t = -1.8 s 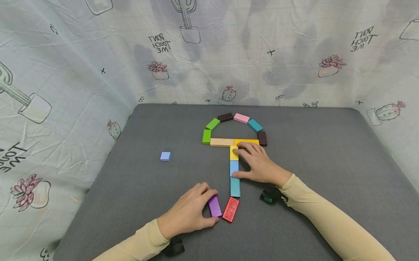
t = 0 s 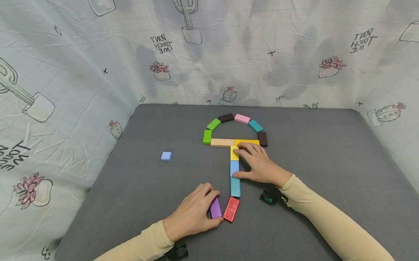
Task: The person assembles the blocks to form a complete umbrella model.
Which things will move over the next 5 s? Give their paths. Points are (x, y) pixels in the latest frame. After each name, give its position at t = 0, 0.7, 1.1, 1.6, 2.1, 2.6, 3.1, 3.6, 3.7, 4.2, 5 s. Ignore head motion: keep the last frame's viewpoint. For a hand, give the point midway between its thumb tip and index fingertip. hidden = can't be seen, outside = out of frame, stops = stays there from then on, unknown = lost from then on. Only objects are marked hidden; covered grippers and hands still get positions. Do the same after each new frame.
small light blue square block: (166, 156) (166, 156) (166, 156) (166, 156) (167, 155) (168, 155) (182, 163) (201, 175) (204, 177) (210, 184) (213, 189)
left hand: (220, 209) (216, 203) (187, 170) (166, 157) (165, 156) (166, 156) (180, 164) (199, 178) (202, 180) (210, 187) (213, 191)

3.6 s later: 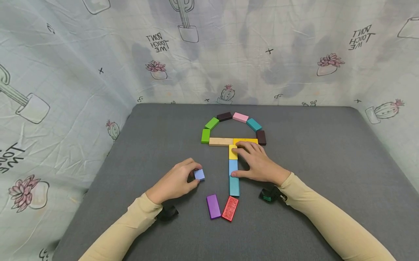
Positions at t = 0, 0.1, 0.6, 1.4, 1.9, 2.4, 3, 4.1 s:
small light blue square block: (199, 175) (202, 177) (208, 184) (211, 189) stops
left hand: (197, 177) (200, 180) (208, 187) (211, 190) (212, 190) (214, 192) (211, 171) (218, 123)

